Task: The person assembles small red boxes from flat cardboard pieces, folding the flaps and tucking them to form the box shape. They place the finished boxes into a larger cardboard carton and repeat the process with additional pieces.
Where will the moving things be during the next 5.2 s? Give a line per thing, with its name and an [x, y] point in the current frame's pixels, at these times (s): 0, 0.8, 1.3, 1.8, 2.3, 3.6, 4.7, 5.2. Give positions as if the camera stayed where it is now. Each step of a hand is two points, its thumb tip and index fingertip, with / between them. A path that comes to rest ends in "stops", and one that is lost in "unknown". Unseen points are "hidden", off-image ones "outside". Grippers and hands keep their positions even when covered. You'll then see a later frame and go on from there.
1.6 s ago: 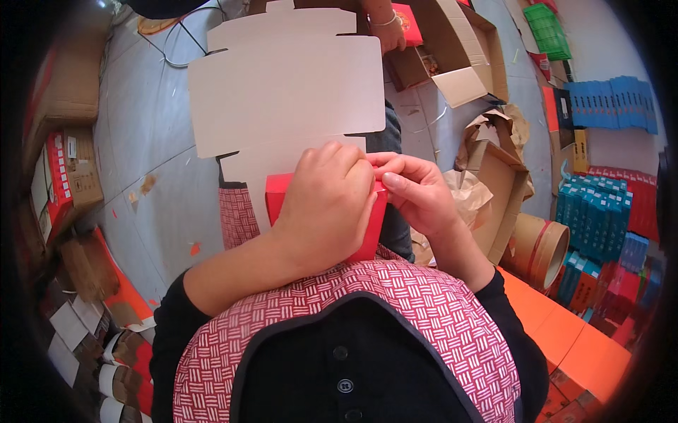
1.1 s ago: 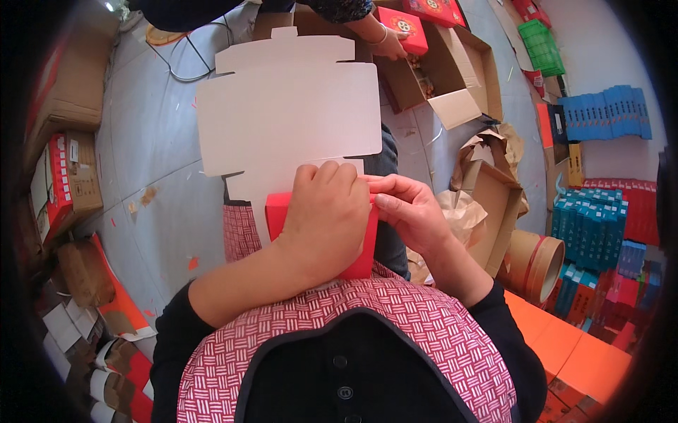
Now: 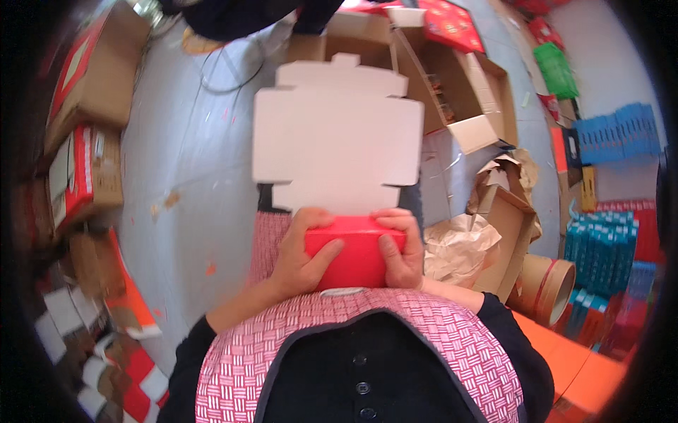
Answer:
red box with gold emblem: [354, 250] [531, 116] [489, 104] [489, 102] [497, 57] stops
red folding box with white inside: [337, 143] [322, 155] [338, 118] [334, 115] [320, 117] [318, 160] [322, 238] [324, 227]
left hand: [336, 242]/[327, 219] [253, 194]/[276, 187] [284, 183]/[283, 184] [275, 197]/[279, 190] [276, 204]/[282, 190] [299, 246]/[310, 242] [297, 225]/[289, 187] [306, 220]/[311, 201]
right hand: [381, 238]/[380, 222] [475, 137]/[485, 124] [485, 111]/[484, 118] [497, 114]/[498, 132] [358, 148]/[358, 135] [338, 58]/[343, 48] [345, 215]/[330, 193] [352, 226]/[356, 207]

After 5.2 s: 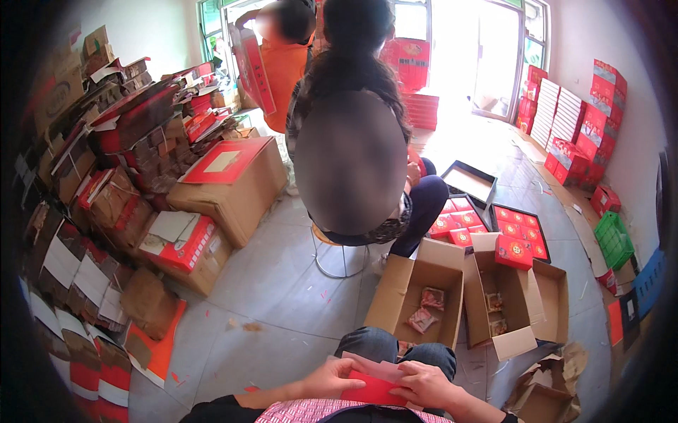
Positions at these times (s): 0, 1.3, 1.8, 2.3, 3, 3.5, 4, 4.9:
red folding box with white inside: [373, 385] [383, 391] [379, 389] [376, 387] [373, 389] [371, 388] [370, 387] [390, 370]
left hand: [360, 383]/[369, 374] [380, 378]/[384, 370] [374, 377]/[375, 367] [370, 383]/[376, 374] [368, 384]/[373, 382] [365, 380]/[372, 379] [364, 381]/[371, 379] [371, 358]/[368, 331]
right hand: [389, 393]/[396, 384] [401, 349]/[391, 366] [394, 363]/[388, 360] [395, 378]/[382, 367] [394, 381]/[381, 370] [398, 384]/[384, 372] [397, 389]/[380, 376] [429, 359]/[429, 342]

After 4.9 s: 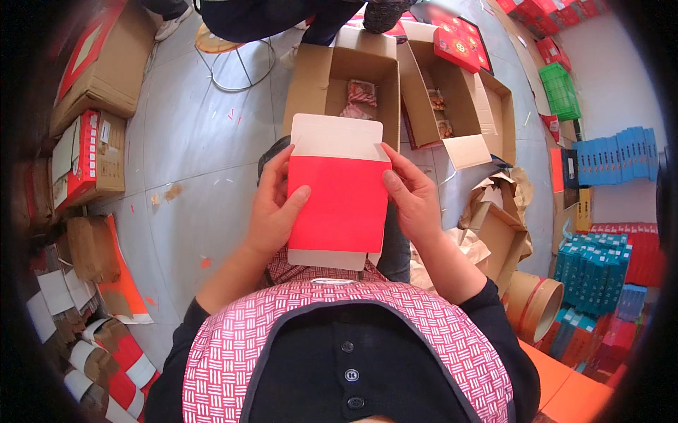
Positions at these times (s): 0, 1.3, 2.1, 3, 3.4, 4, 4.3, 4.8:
red folding box with white inside: [336, 199] [344, 229] [335, 226] [316, 235] [300, 233] [188, 214] [185, 220] [265, 149]
pink striped snack packet: [357, 155] [357, 155] [357, 155] [357, 155] [357, 155] [357, 155] [358, 158] [422, 2]
left hand: [305, 187]/[289, 147] [321, 205]/[311, 175] [311, 203]/[308, 199] [304, 214]/[311, 200] [309, 214]/[295, 181] [175, 190]/[208, 181] [171, 192]/[206, 180] [210, 153]/[238, 141]
right hand: [386, 175]/[381, 149] [359, 194]/[344, 178] [383, 197]/[375, 189] [350, 214]/[344, 204] [326, 196]/[315, 178] [357, 155]/[361, 154] [357, 173]/[359, 163] [395, 94]/[398, 58]

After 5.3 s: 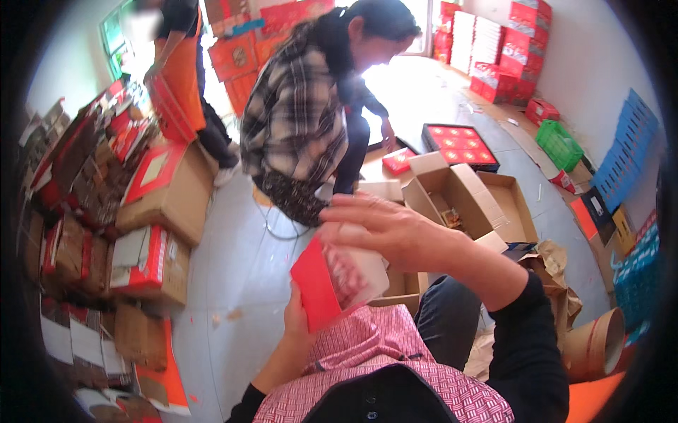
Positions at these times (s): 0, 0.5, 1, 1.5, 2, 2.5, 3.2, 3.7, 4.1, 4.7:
red folding box with white inside: [331, 280] [368, 301] [362, 332] [362, 331] [361, 330] [330, 311] [324, 318] [354, 328] [365, 326] [367, 321]
flat white and red box blank: hidden hidden hidden hidden hidden [466, 407] [474, 409] [481, 410] [534, 202] [421, 200]
left hand: [287, 279]/[316, 264] [314, 313]/[320, 288] [325, 323]/[324, 299] [333, 316]/[343, 315] [324, 310]/[333, 308] [308, 289]/[308, 283] [298, 298]/[302, 293] [320, 308]/[328, 308] [332, 305]/[338, 304] [333, 307]/[341, 310]
right hand: [370, 248]/[342, 230] [396, 304]/[412, 267] [389, 332]/[397, 302] [398, 309]/[394, 300] [499, 280]/[492, 280] [441, 408]/[440, 407] [462, 388]/[467, 384] [503, 400]/[508, 390] [580, 244]/[580, 242] [475, 186]/[475, 185]

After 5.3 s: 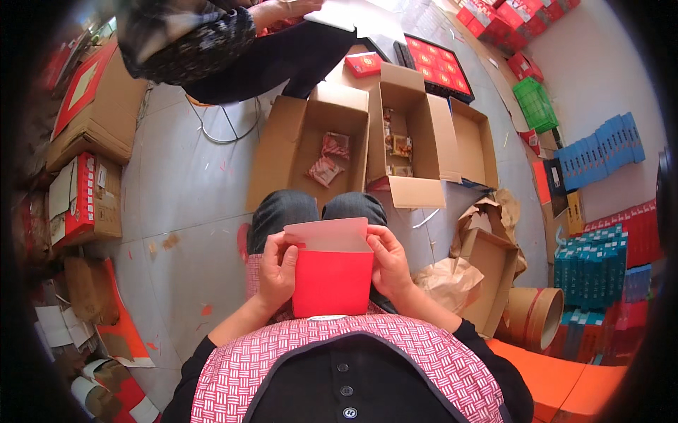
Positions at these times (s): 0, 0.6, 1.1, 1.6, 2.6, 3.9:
left hand: [294, 248]/[298, 243] [299, 247]/[307, 243] [315, 251]/[316, 239] [332, 263]/[320, 242] [319, 261]/[311, 257] [324, 264]/[323, 246]
right hand: [374, 238]/[366, 227] [378, 228]/[379, 230] [351, 253]/[339, 237] [354, 244]/[337, 231] [375, 240]/[371, 235] [373, 263]/[371, 252]

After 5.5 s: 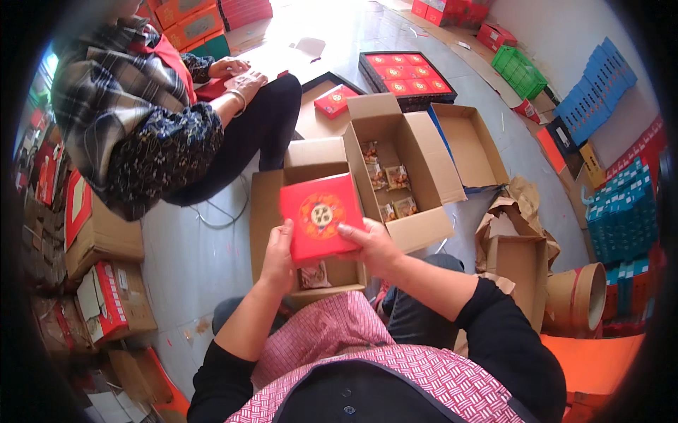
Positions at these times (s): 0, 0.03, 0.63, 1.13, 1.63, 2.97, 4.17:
red folding box with white inside: [322, 217] [334, 189] [350, 152] [356, 155] stops
crumpled brown wrapping paper: [492, 296] [492, 296] [492, 296] [492, 296] [440, 290] [510, 299] [510, 299]
shallow brown cardboard tray: [519, 277] [519, 277] [519, 277] [519, 277] [519, 277] [513, 285] [602, 283]
left hand: [284, 216]/[291, 220] [280, 208]/[289, 213] [313, 235]/[317, 231] [317, 244]/[322, 241] [344, 296]/[339, 272] [433, 328]/[432, 307] [419, 338]/[430, 331]
right hand: [346, 217]/[340, 214] [349, 205]/[343, 203] [362, 153]/[361, 159] [478, 314]/[476, 315] [394, 310]/[401, 304] [478, 308]/[476, 310] [564, 253]/[563, 251]

